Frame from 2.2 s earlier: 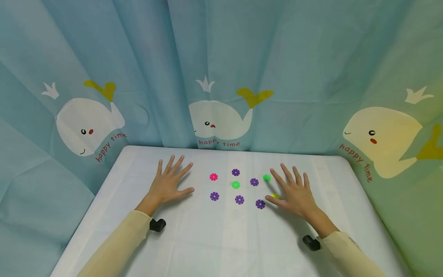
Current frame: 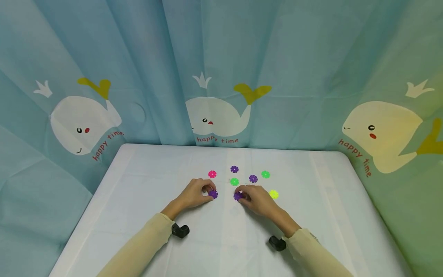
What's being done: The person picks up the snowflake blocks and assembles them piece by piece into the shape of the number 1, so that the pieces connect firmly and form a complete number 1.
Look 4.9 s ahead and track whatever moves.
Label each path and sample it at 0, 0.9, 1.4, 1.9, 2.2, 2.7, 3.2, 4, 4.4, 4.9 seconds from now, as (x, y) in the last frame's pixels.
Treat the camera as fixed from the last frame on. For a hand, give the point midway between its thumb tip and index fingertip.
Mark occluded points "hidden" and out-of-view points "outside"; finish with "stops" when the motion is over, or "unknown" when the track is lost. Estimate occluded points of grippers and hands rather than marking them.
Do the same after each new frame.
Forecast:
purple snowflake block: (213, 194) (217, 189) (220, 187) stops
purple snowflake block: (238, 196) (240, 190) (238, 188) (230, 188) (228, 188) (227, 189) (226, 191) (227, 190) (227, 191) (226, 187)
left hand: (223, 195) (226, 190) (230, 187) (230, 186) (230, 187) (230, 189) (229, 191) (230, 191) (231, 191) (228, 188)
right hand: (246, 198) (249, 192) (247, 189) (239, 188) (237, 189) (235, 190) (235, 191) (236, 191) (237, 191) (245, 188)

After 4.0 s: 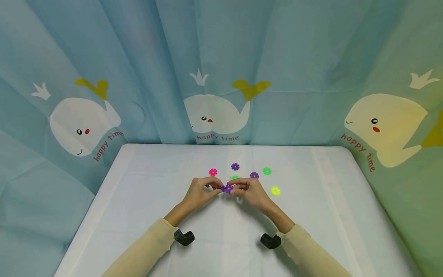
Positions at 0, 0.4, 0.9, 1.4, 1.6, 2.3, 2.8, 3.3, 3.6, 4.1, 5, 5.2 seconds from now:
purple snowflake block: (222, 189) (222, 189) (221, 186) (212, 182) (211, 181) (211, 181) (212, 181) (212, 182) (214, 183) stops
purple snowflake block: (228, 189) (227, 189) (227, 186) (218, 181) (217, 181) (218, 181) (219, 181) (219, 181) (221, 183) stops
yellow snowflake block: (276, 191) (276, 191) (276, 191) (276, 191) (276, 191) (274, 191) (275, 191) (276, 192) (277, 192) (271, 186) (257, 184) (252, 183)
left hand: (231, 189) (231, 190) (229, 186) (221, 181) (219, 181) (220, 181) (220, 181) (221, 182) (222, 182) (223, 183) stops
right hand: (237, 189) (237, 189) (246, 186) (275, 185) (282, 187) (283, 191) (284, 192) (284, 193) (285, 192) (281, 186) (266, 184) (262, 184)

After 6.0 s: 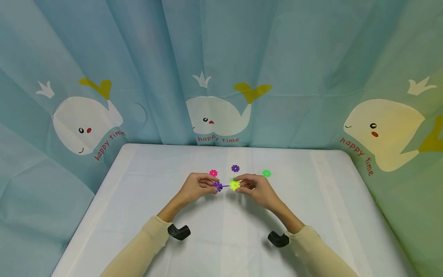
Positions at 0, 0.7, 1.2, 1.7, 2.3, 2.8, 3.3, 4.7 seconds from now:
purple snowflake block: (218, 187) (219, 190) (219, 191) (219, 192) (220, 190) (219, 190) (217, 193) (210, 193)
purple snowflake block: (225, 186) (226, 190) (226, 191) (226, 191) (227, 190) (226, 190) (224, 192) (216, 193)
yellow snowflake block: (235, 185) (235, 189) (234, 190) (233, 191) (234, 190) (234, 190) (231, 191) (224, 192)
left hand: (227, 186) (229, 189) (229, 190) (229, 192) (229, 191) (231, 191) (237, 193) (232, 194)
right hand: (243, 186) (243, 190) (242, 190) (241, 192) (243, 190) (244, 190) (242, 192) (269, 193)

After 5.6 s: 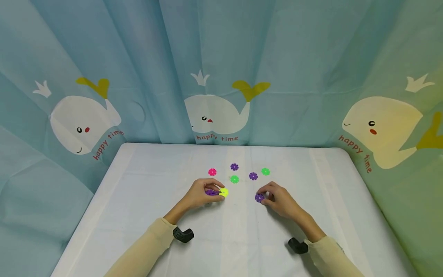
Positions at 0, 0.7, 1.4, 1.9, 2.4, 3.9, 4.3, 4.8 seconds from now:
purple snowflake block: (210, 192) (210, 192) (210, 189) (211, 185) stops
purple snowflake block: (216, 192) (216, 191) (216, 189) (217, 185) stops
yellow snowflake block: (224, 192) (224, 191) (224, 189) (225, 186) stops
purple snowflake block: (260, 198) (260, 198) (262, 185) (257, 181) (243, 181) (233, 185) stops
left hand: (232, 194) (233, 193) (233, 191) (234, 187) (236, 185) stops
right hand: (269, 198) (268, 199) (271, 186) (267, 182) (252, 183) (242, 187) stops

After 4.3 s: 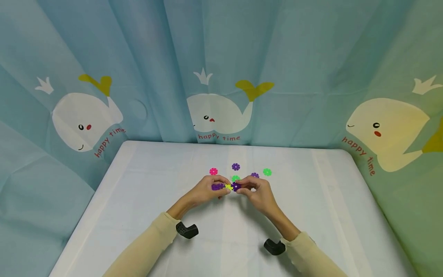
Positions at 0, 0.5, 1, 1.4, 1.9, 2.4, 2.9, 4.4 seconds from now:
purple snowflake block: (215, 187) (214, 185) (213, 185) (214, 188) (216, 190) (214, 192) (205, 189) (203, 187)
purple snowflake block: (220, 186) (220, 183) (219, 184) (220, 185) (220, 188) (217, 191) (208, 188) (206, 186)
yellow snowflake block: (228, 187) (228, 184) (227, 185) (227, 186) (224, 190) (220, 192) (211, 189) (209, 188)
purple snowflake block: (235, 186) (234, 184) (233, 184) (234, 186) (231, 189) (228, 192) (219, 189) (216, 188)
left hand: (239, 189) (239, 187) (238, 187) (237, 187) (239, 191) (236, 194) (227, 191) (225, 190)
right hand: (245, 188) (244, 185) (245, 185) (245, 187) (244, 191) (243, 193) (269, 182) (277, 173)

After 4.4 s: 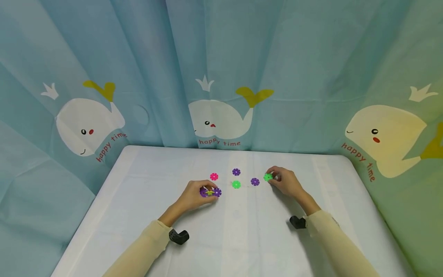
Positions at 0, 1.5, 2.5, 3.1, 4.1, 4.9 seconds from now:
purple snowflake block: (204, 192) (206, 189) (210, 188) stops
purple snowflake block: (206, 190) (209, 188) (213, 187) (214, 188) stops
yellow snowflake block: (210, 192) (213, 190) (217, 189) stops
purple snowflake block: (217, 192) (220, 190) (225, 189) stops
green snowflake block: (268, 178) (277, 180) (256, 185) (238, 189) (235, 192) (234, 192)
left hand: (226, 194) (229, 192) (233, 192) (235, 192) stops
right hand: (277, 178) (286, 181) (265, 187) (248, 190) (244, 193) (243, 193)

